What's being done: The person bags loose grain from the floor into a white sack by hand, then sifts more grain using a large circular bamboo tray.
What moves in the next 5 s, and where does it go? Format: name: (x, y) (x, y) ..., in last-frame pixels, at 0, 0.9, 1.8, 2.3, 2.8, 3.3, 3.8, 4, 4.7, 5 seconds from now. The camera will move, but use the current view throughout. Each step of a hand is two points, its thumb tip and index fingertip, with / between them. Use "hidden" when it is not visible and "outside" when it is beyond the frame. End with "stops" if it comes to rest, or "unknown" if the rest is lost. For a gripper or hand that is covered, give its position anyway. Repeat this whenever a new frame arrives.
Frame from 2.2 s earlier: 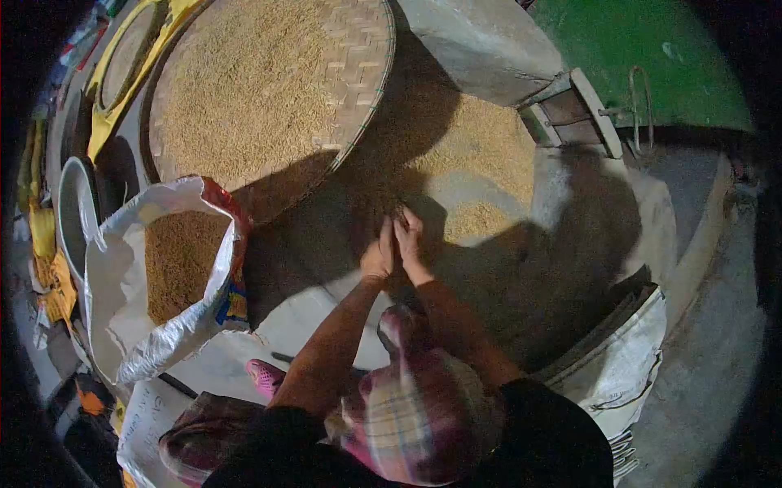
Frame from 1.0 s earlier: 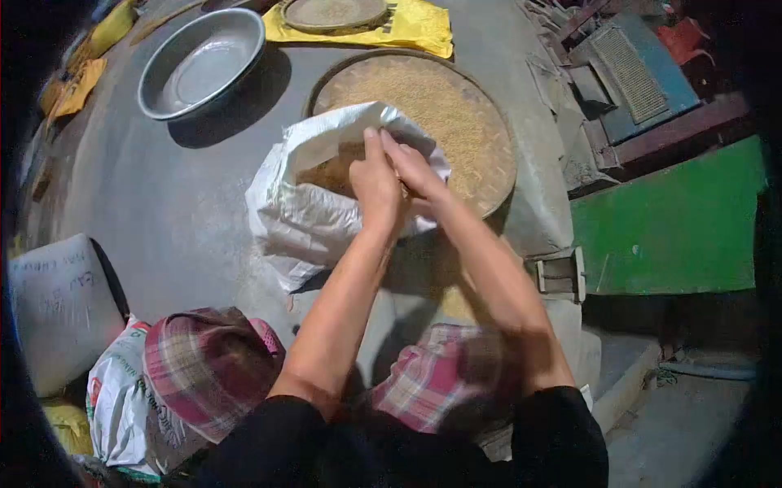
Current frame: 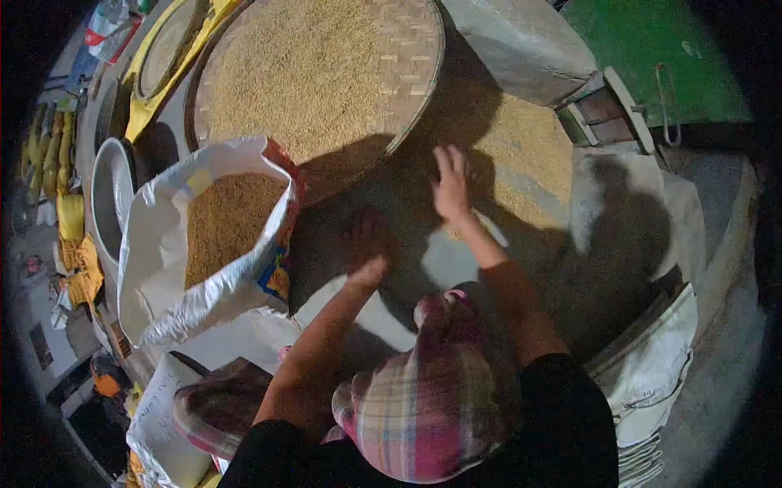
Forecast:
left hand: (395, 241)/(384, 216) (378, 243)/(371, 222) (440, 179)/(434, 172) (160, 192)/(178, 167) (170, 226)/(177, 211) (416, 284)/(397, 250) (409, 240)/(392, 210) (393, 239)/(377, 209) (426, 197)/(410, 168) (430, 206)/(417, 190)
right hand: (431, 171)/(445, 148) (460, 143)/(468, 140) (469, 171)/(454, 162) (217, 123)/(215, 122) (247, 157)/(268, 150) (482, 270)/(512, 233) (428, 172)/(445, 143) (400, 136)/(409, 123) (490, 182)/(496, 173) (434, 204)/(432, 189)

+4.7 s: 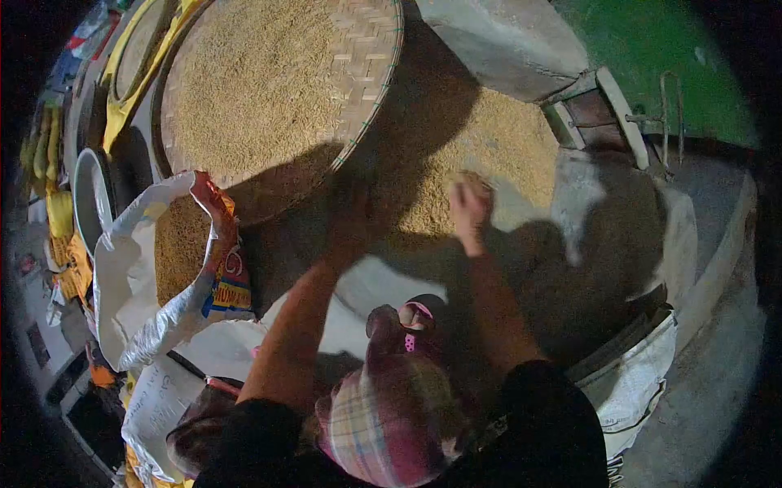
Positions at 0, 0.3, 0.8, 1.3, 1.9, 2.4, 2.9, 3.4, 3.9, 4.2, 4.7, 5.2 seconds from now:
left hand: (382, 209)/(365, 179) (388, 216)/(376, 198) (331, 200)/(348, 185) (102, 275)/(111, 255) (248, 294)/(274, 258) (297, 240)/(268, 233) (337, 227)/(315, 201) (336, 230)/(311, 204) (371, 196)/(360, 175) (361, 201)/(366, 199) (161, 254)/(182, 224) (108, 261)/(117, 249)
right hand: (457, 190)/(465, 179) (394, 214)/(393, 196) (387, 183)/(369, 176) (111, 231)/(123, 229) (306, 256)/(299, 218) (444, 234)/(479, 219) (492, 180)/(515, 166) (406, 139)/(419, 126) (405, 192)/(414, 179) (389, 204)/(379, 200) (229, 195)/(206, 192) (139, 235)/(154, 218)

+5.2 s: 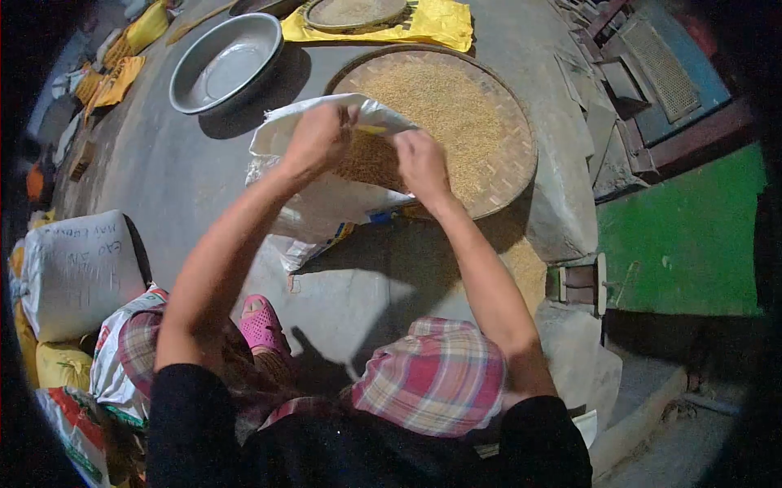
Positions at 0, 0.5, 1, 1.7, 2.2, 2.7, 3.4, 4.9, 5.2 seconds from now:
white woven sack with colourful print: (336, 181) (317, 185) (177, 171) (233, 165) (242, 158) (235, 164) (141, 182) (120, 248) (120, 248)
left hand: (355, 114)/(352, 117) (344, 106)/(346, 93) (142, 129)/(143, 116) (176, 125)/(180, 116) (159, 143)/(173, 117) (229, 175)/(240, 140) (121, 176)/(122, 162) (139, 187)/(138, 180) (199, 134)/(231, 135)
right hand: (396, 138)/(401, 143) (390, 208)/(387, 186) (223, 161)/(218, 156) (268, 89)/(256, 69) (286, 157)/(298, 135) (253, 186)/(270, 158) (152, 218)/(151, 193) (244, 137)/(255, 138) (207, 170)/(204, 148)

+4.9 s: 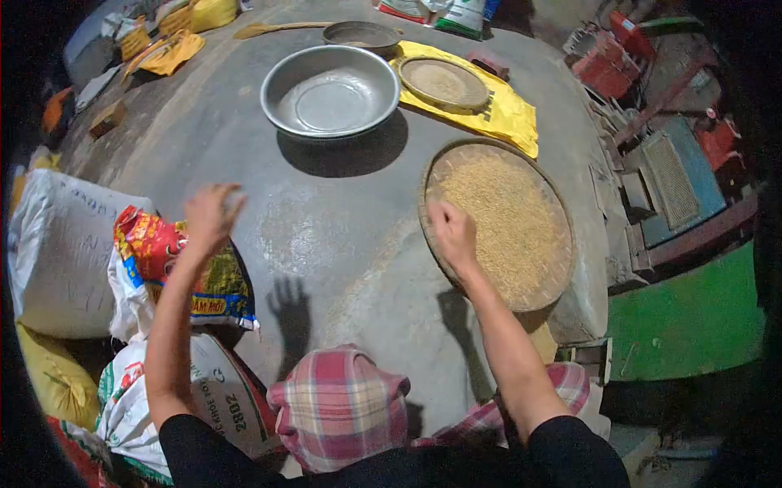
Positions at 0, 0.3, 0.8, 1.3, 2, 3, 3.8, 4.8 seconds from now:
metal basin: (330, 91) (330, 91) (330, 91) (333, 92) (277, 88) (296, 72) stops
small pink plastic stool: (489, 63) (489, 63) (489, 63) (489, 63) (489, 63) (489, 63) (492, 63) (427, 83)
left hand: (243, 200)/(237, 188) (373, 182)/(399, 197) (338, 143)/(339, 166) (326, 130)/(330, 137) (268, 125)/(273, 128) (462, 66)/(458, 71) (487, 61)/(490, 62) (435, 66)/(426, 67)
right hand: (427, 209)/(432, 213) (382, 227)/(383, 202) (538, 274)/(539, 264) (576, 350)/(580, 341) (555, 298)/(562, 298) (494, 123)/(496, 120) (470, 124)/(479, 125) (560, 192)/(560, 194)

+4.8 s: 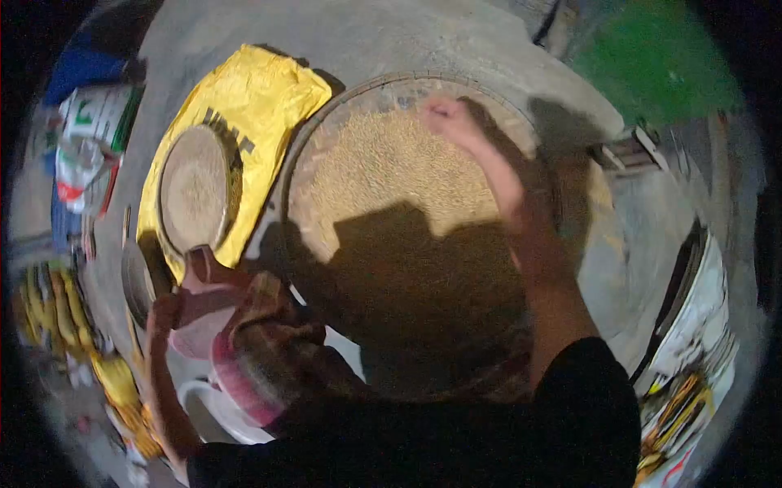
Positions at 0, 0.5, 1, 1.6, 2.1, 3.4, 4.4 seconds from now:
large round bamboo tray: (422, 226) (422, 226) (422, 226) (419, 216) (415, 240) (398, 250) (414, 263)
small pink plastic stool: (205, 305) outside hidden hidden hidden hidden hidden
left hand: (177, 300)/(181, 306) (355, 437)/(356, 440) (344, 414)/(346, 415) (289, 358)/(291, 356) (291, 252)/(291, 247) (205, 319)/(226, 318) (266, 264)/(290, 264)
right hand: (419, 112)/(419, 105) (366, 86)/(362, 85) (489, 203)/(489, 202) (536, 270)/(548, 270) (520, 319)/(528, 315) (578, 370)/(572, 341) (553, 287)/(560, 285)

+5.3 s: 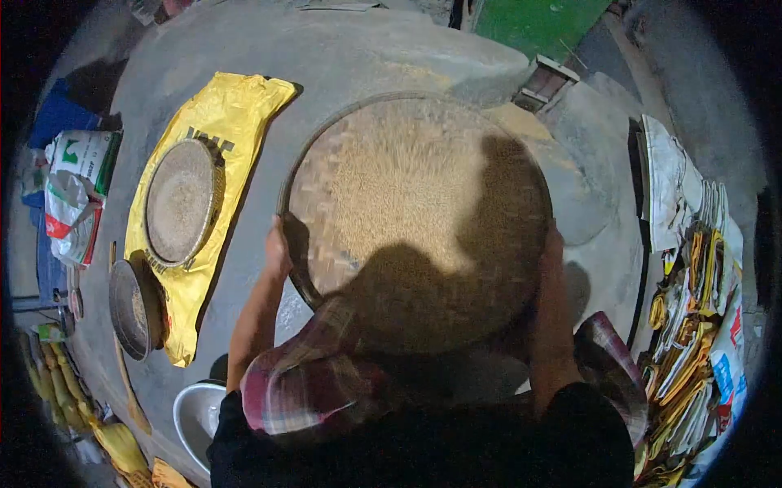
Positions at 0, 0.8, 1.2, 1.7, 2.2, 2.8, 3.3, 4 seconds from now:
large round bamboo tray: (415, 223) (402, 214) (398, 213) (397, 196) (411, 215) (411, 200) (430, 199) (397, 206)
left hand: (275, 214)/(294, 218) (252, 217)/(270, 224) (253, 231)/(274, 236) (236, 223)/(256, 225) (264, 222)/(280, 226) (261, 205)/(277, 209) (276, 205)/(295, 213) (258, 218)/(278, 225)
right hand: (550, 217)/(541, 222) (542, 208)/(534, 211) (547, 202)/(540, 202) (562, 207)/(555, 207) (550, 207)/(541, 218) (552, 207)/(543, 211) (574, 208)/(560, 205) (540, 205)/(541, 205)

